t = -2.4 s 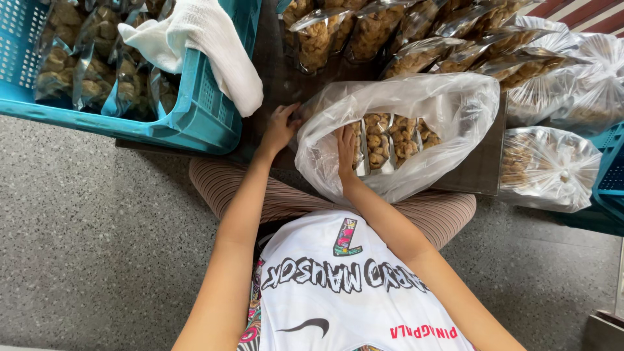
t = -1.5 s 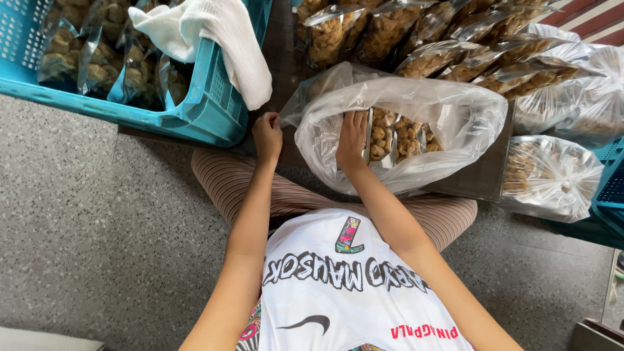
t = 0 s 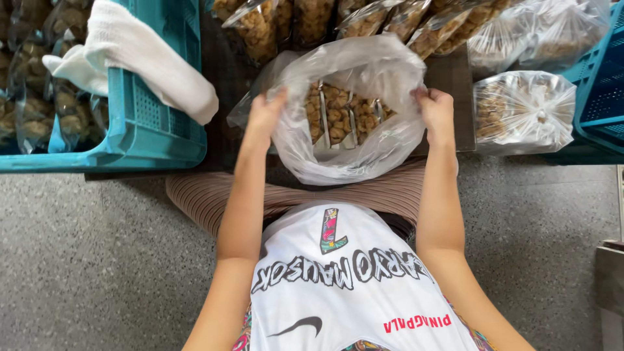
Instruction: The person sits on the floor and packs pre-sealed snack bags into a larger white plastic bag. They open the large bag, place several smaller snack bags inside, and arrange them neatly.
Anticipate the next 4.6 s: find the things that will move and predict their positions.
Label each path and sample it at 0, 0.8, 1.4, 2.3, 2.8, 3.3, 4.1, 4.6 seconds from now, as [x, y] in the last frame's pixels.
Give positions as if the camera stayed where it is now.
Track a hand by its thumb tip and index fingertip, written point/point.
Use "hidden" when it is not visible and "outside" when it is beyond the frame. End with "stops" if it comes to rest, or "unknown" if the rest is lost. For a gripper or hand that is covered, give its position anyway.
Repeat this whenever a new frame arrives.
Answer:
left hand: [284, 90]/[281, 88] [260, 112]/[265, 115] [247, 114]/[234, 106] [274, 89]/[257, 91] [324, 73]/[331, 57] [412, 67]/[414, 66] [394, 136]/[396, 121] [419, 68]/[422, 66]
right hand: [421, 86]/[422, 87] [447, 110]/[437, 119] [471, 97]/[468, 97] [405, 94]/[410, 84] [419, 120]/[447, 100] [429, 137]/[419, 131] [410, 123]/[411, 118] [390, 133]/[401, 130]

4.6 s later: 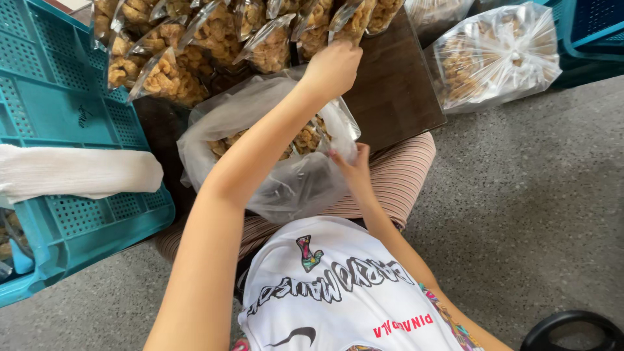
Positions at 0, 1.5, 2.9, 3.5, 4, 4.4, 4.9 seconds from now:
left hand: [344, 70]/[347, 66] [325, 150]/[332, 145] [188, 187]/[189, 182] [170, 169]/[175, 168] [198, 150]/[196, 153] [179, 148]/[190, 161] [205, 198]/[204, 191]
right hand: [334, 149]/[348, 140] [348, 123]/[349, 122] [376, 112]/[382, 101] [368, 93]/[365, 95] [327, 104]/[330, 103] [355, 63]/[347, 73] [372, 101]/[362, 104]

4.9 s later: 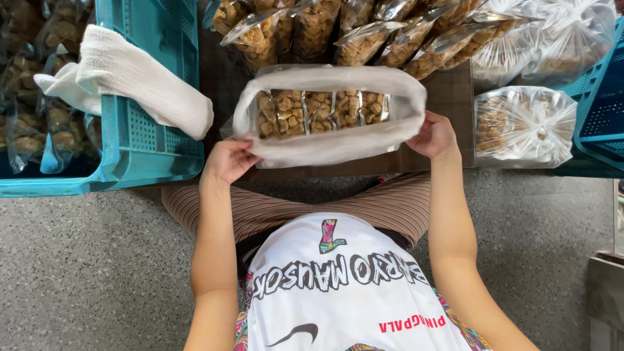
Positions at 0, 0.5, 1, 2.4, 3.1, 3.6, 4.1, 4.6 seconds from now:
clear snack pouch: [256, 41] [256, 41] [256, 41] [338, 99] [296, 113] [292, 111] [289, 99] [289, 99]
clear snack pouch: [316, 27] [316, 27] [316, 27] [316, 27] [316, 27] [316, 27] [316, 27] [302, 10]
left hand: [247, 140]/[248, 134] [250, 85]/[248, 93] [216, 67]/[206, 94] [296, 141]/[284, 135] [284, 70]/[271, 59] [298, 98]/[290, 71] [331, 120]/[305, 100] [314, 116]/[293, 79]
right hand: [423, 108]/[412, 108] [404, 74]/[399, 90] [431, 84]/[438, 108] [331, 129]/[337, 113] [301, 124]/[319, 91] [327, 55]/[320, 28] unknown

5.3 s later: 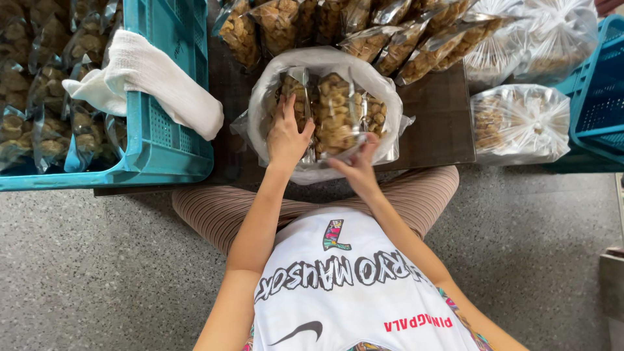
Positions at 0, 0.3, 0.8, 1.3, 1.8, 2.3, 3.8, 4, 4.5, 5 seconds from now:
clear snack pouch: [336, 115] [326, 112] [324, 104] stops
clear snack pouch: [369, 44] [369, 44] [369, 44] [362, 44] [398, 97] [350, 109] [337, 106] stops
clear snack pouch: [398, 51] [398, 51] [398, 51] [398, 51] [398, 51] [398, 51] [418, 66] [404, 112] [375, 117] [377, 105]
left hand: [311, 122]/[290, 95] [313, 126]/[291, 97] [337, 117]/[335, 95] [333, 119]/[336, 111] [332, 119]/[334, 112] [330, 118]/[334, 108] [357, 117]/[358, 104] [357, 117]/[361, 100] [360, 69]/[371, 48] [396, 68]/[391, 63]
right hand: [334, 165]/[363, 135] [322, 168]/[337, 140] [321, 152]/[335, 121] [373, 41]/[373, 31] [440, 111]/[446, 100] [350, 166]/[379, 131] [475, 65]/[474, 71] [453, 129]/[448, 131] [384, 166]/[391, 149] [382, 148]/[388, 130]

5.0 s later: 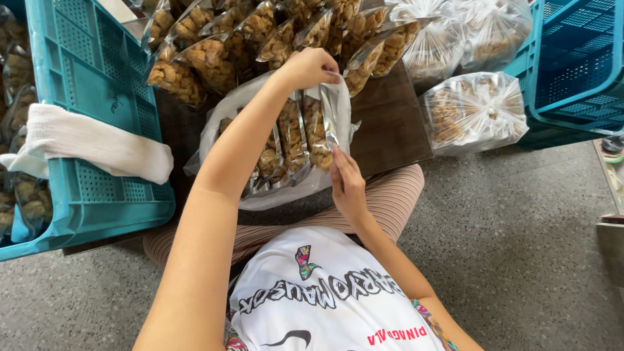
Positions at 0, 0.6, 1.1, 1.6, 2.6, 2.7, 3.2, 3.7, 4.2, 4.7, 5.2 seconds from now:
large white plastic bag: [275, 138] [270, 137] [273, 141] [280, 154] [280, 154] [280, 154] [290, 143] [271, 148] [279, 145] [283, 138] [279, 142]
clear snack pouch: [318, 127] [310, 112] [316, 112] [312, 121] stops
clear snack pouch: [362, 66] [362, 66] [362, 66] [361, 86] [251, 153] [243, 154] [216, 168] [213, 177] [222, 176] [226, 171] [226, 171]
left hand: [336, 83]/[331, 78] [328, 156]/[339, 141] [335, 161]/[330, 137] [288, 189]/[287, 179] [235, 157]/[224, 130] [226, 140]/[212, 125] [208, 128]/[211, 130] [182, 136]/[177, 138] [212, 143]/[195, 137] [220, 137]/[201, 135] [198, 127]/[194, 134]
right hand: [334, 167]/[336, 148] [322, 169]/[326, 158] [351, 159]/[351, 153] [373, 63]/[374, 67] [250, 200]/[292, 139] [246, 195]/[282, 143] [223, 208]/[222, 159] [216, 203]/[205, 154] [228, 137]/[218, 118] [233, 117]/[226, 109] [219, 188]/[212, 149]

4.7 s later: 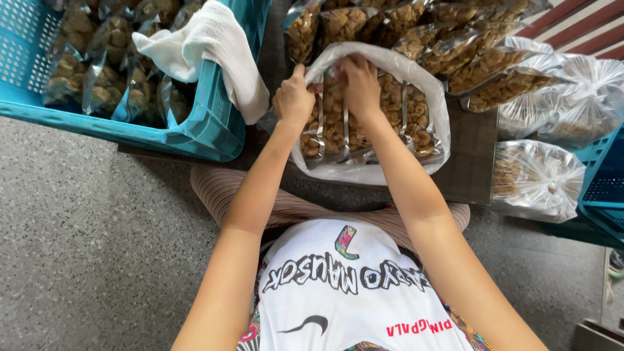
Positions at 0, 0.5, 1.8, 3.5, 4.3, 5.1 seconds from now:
clear snack pouch: [302, 34] [302, 34] [363, 130] [330, 99] stops
clear snack pouch: [341, 24] [341, 24] [341, 24] [418, 88] [371, 106] [373, 106]
clear snack pouch: [505, 90] [505, 90] [505, 90] [505, 90] [505, 90] [389, 118]
left hand: [321, 87]/[304, 76] [316, 66]/[302, 71] [321, 83]/[304, 44] [340, 103]/[332, 76] [377, 127]/[372, 97] [371, 117]/[374, 92]
right hand: [342, 74]/[341, 64] [302, 131]/[314, 92] [352, 140]/[370, 91] [441, 35]/[443, 46] [552, 108]/[562, 85] [426, 59]/[432, 58]

